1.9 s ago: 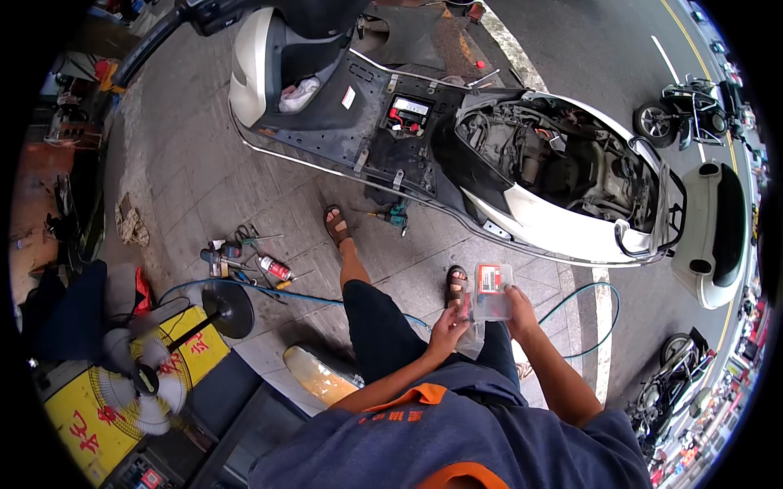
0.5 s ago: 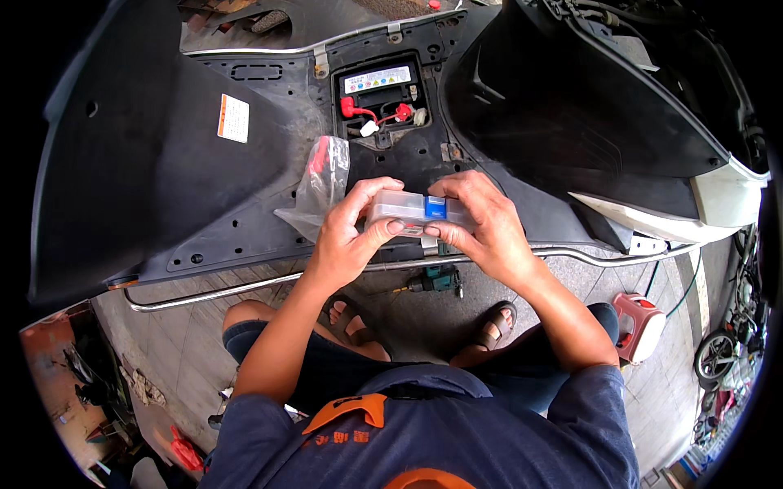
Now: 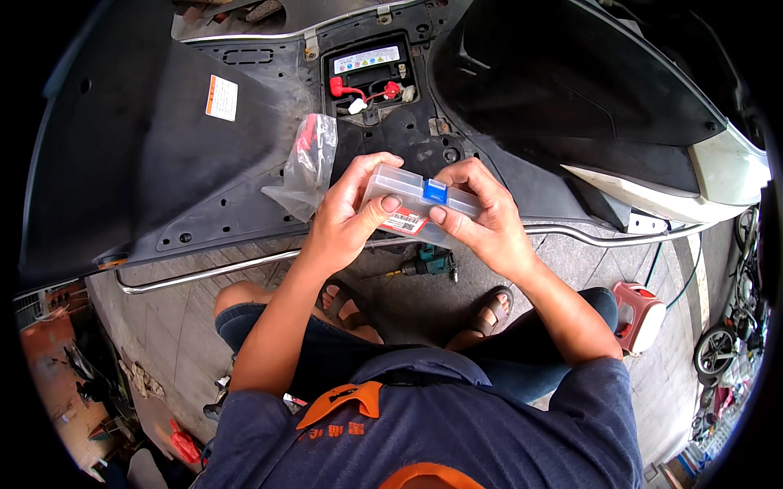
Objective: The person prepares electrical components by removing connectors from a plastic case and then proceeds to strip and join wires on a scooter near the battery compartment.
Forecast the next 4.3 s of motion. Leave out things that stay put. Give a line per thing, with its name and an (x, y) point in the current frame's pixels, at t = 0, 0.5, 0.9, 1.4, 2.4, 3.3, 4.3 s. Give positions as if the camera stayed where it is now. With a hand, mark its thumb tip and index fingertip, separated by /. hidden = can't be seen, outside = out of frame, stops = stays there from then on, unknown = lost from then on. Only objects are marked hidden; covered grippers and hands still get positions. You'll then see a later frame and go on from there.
clear plastic case with blue latch: (420, 204) (430, 216) (411, 226) (396, 184) (390, 186) (393, 185) (386, 182)
red connector with white wire loop: hidden (424, 200) hidden hidden (408, 160) (415, 186) (443, 165)
cream connector with black wire loop: hidden hidden hidden hidden (392, 162) (410, 167) (426, 164)
blue connector with wires: hidden (437, 245) (408, 251) (402, 234) (391, 200) (402, 197) (387, 196)
left hand: (399, 199)/(395, 164) (410, 179)/(410, 163) (397, 166)/(403, 164) (417, 167)/(388, 126) (361, 139)/(370, 113) (347, 134)/(367, 115) (349, 136)/(357, 109)
right hand: (436, 216)/(443, 190) (446, 185)/(452, 190) (431, 194)/(431, 192) (433, 172)/(424, 183) (429, 193)/(414, 167) (435, 190)/(422, 171) (455, 174)/(444, 167)

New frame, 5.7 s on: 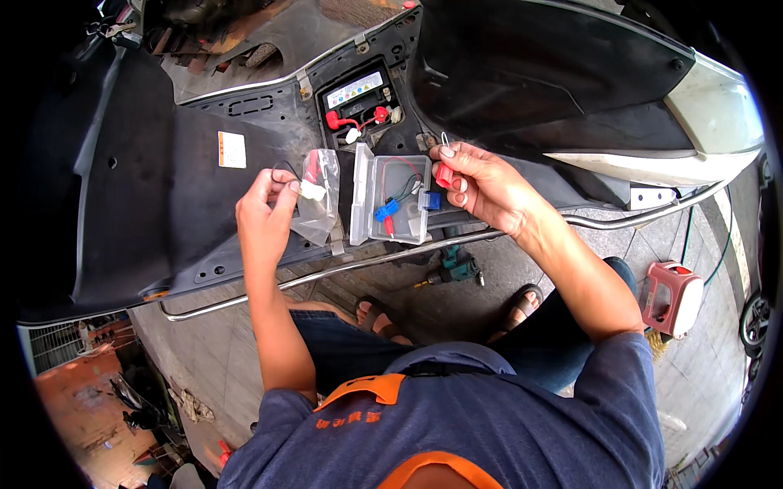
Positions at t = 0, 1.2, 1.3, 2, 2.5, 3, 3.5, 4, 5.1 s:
red connector with white wire loop: (444, 174) (436, 154) (434, 154) (386, 123) (387, 127) (388, 126) (399, 100) (394, 100) (390, 111)
cream connector with black wire loop: (311, 191) (338, 223) stops
round red socket on wiring harness: (380, 115) (377, 117) (373, 122) (371, 128) (372, 127) (372, 126) (353, 114) (379, 114) (379, 114)
left hand: (294, 183)/(293, 183) (380, 130)/(375, 111) (376, 134)/(374, 114) (378, 137)/(373, 121) (379, 136)/(375, 120) (381, 134)/(375, 119) (365, 119)/(361, 103) (309, 106)/(319, 100) (368, 121)/(371, 105)
right hand: (443, 148)/(443, 157) (448, 146)/(438, 143) (446, 145)/(436, 143) (401, 121)/(398, 114) (401, 128)/(396, 116) (404, 128)/(396, 115) (411, 106)/(408, 96) (406, 108)/(406, 100) (401, 110)/(398, 105)

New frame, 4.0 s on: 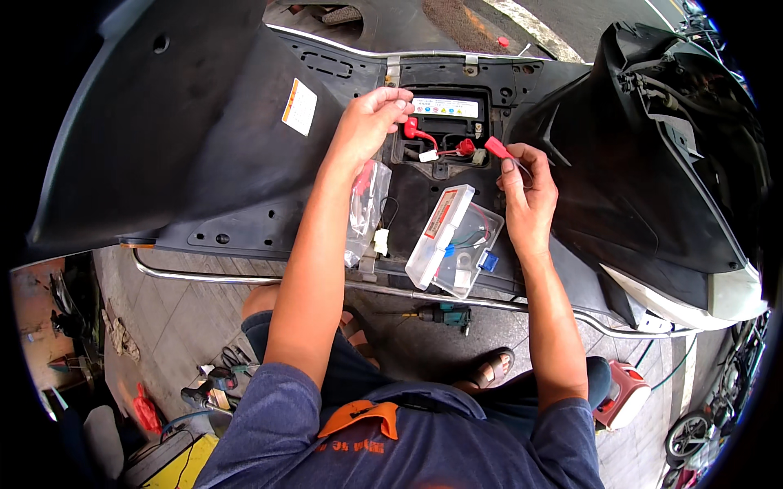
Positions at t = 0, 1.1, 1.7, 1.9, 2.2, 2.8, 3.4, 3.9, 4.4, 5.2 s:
red connector with white wire loop: (498, 148) (486, 154) (489, 154) (480, 150) (479, 150) (477, 149) (477, 151) (480, 155) (475, 150) (501, 145)
white plug on red battery lead: (428, 155) hidden (453, 138) (455, 134) (458, 140) (463, 143) (465, 147) (470, 150) (455, 140) hidden
left hand: (402, 102)/(410, 99) (451, 149)/(460, 133) (459, 152)/(466, 135) (459, 148)/(462, 129) (466, 154)/(472, 137) (470, 156)/(478, 140) (473, 162)/(481, 142) (478, 165)/(486, 149) (465, 151)/(469, 136) (469, 153)/(470, 132)
right hand: (506, 163)/(509, 153) (498, 160)/(495, 152) (502, 160)/(495, 148) (494, 157)/(485, 146) (487, 156)/(477, 148) (487, 155)/(480, 150) (484, 155)/(480, 148) (485, 154)/(479, 148) (481, 161)/(480, 152) (505, 160)/(509, 154)

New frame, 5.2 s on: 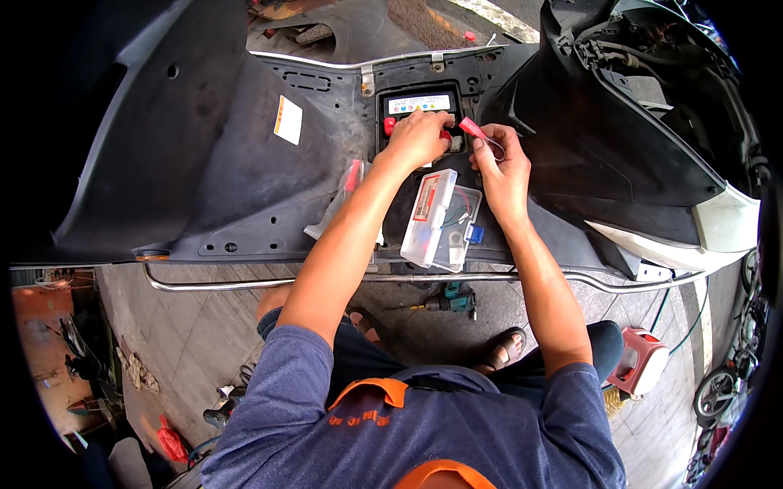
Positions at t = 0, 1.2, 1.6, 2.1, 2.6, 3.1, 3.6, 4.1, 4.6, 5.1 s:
red connector with white wire loop: (472, 128) (450, 146) (448, 145) (446, 145) (444, 144) (444, 144) (442, 148) (438, 148) (460, 139) (451, 148)
round red socket on wiring harness: (445, 136) (438, 145) (438, 146) (438, 145) (438, 144) (435, 145) (434, 148) stops
left hand: (448, 142)/(446, 123) (439, 155)/(443, 139) (440, 157)/(444, 138) (444, 158)/(443, 140) (445, 155)/(443, 139) (440, 155)/(438, 141) (439, 158)/(439, 141) (436, 159)/(437, 143) stops
right hand: (478, 141)/(481, 135) (460, 150)/(460, 139) (459, 148)/(459, 137) (452, 146)/(464, 144) (448, 145)/(462, 145) (446, 152)/(452, 137) (448, 156)/(451, 142) (445, 160)/(446, 145) (465, 149)/(471, 140) (459, 157)/(464, 147)

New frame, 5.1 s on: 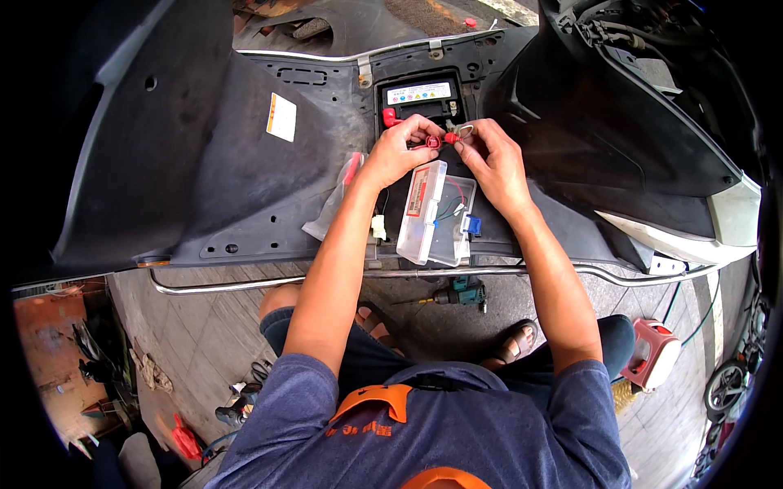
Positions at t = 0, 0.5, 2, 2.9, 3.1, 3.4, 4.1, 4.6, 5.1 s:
clear plastic case with blue latch: (436, 214) (436, 214) (436, 214) (436, 214) (436, 214) (436, 214) (427, 212) (409, 208) (409, 200)
red connector with white wire loop: (453, 137) (443, 142) (437, 142) (443, 135) (455, 133) (485, 183) (490, 214) stops
blue connector with wires: (434, 224) (434, 224) (434, 224) (434, 224) (434, 224) (434, 224) (434, 224) (418, 219) (444, 206)
round red socket on wiring harness: (432, 142) (434, 141) (432, 143) (436, 136) (445, 133) (444, 126) stops
left hand: (436, 153)/(439, 135) (439, 152)/(440, 133) (435, 152)/(438, 134) (429, 126)/(438, 124) (434, 125)/(439, 121) (436, 127)/(429, 112) (405, 188)/(399, 141) (375, 174)/(382, 133) (365, 177)/(371, 134)
right hand: (461, 146)/(466, 136) (453, 151)/(455, 139) (446, 154)/(447, 140) (451, 143)/(454, 133) (459, 142)/(464, 132) (496, 193)/(498, 181) (520, 222)/(508, 204) (436, 223)/(424, 209) (443, 223)/(437, 201)

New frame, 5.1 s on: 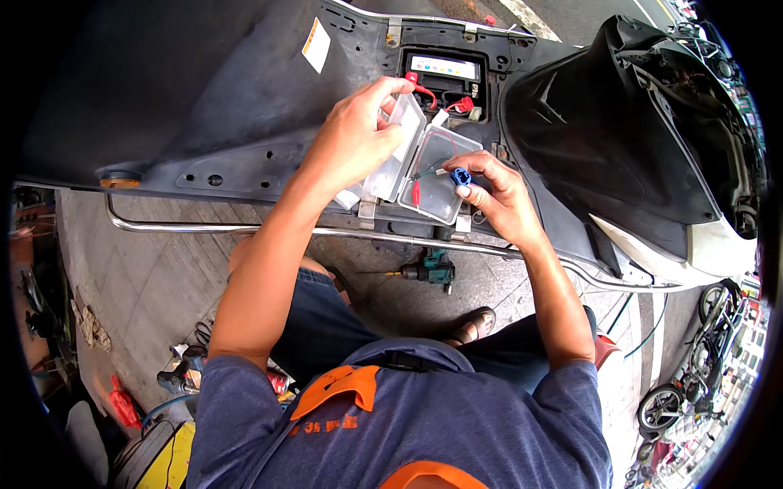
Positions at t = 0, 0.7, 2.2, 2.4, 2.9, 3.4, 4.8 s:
blue connector with wires: (461, 177) (471, 171) (403, 187) (403, 187) (403, 187) (403, 187) hidden
left hand: (387, 130)/(404, 89) (382, 127)/(396, 88) (479, 215)/(510, 224) (462, 235)/(483, 234) (445, 179)/(459, 178) (468, 269)/(474, 260) (388, 359)/(388, 349)
right hand: (458, 193)/(455, 170) (467, 183)/(464, 166) (444, 296)/(451, 248) (448, 277)/(456, 232) (458, 301)/(459, 279) (481, 303)/(478, 280) outside

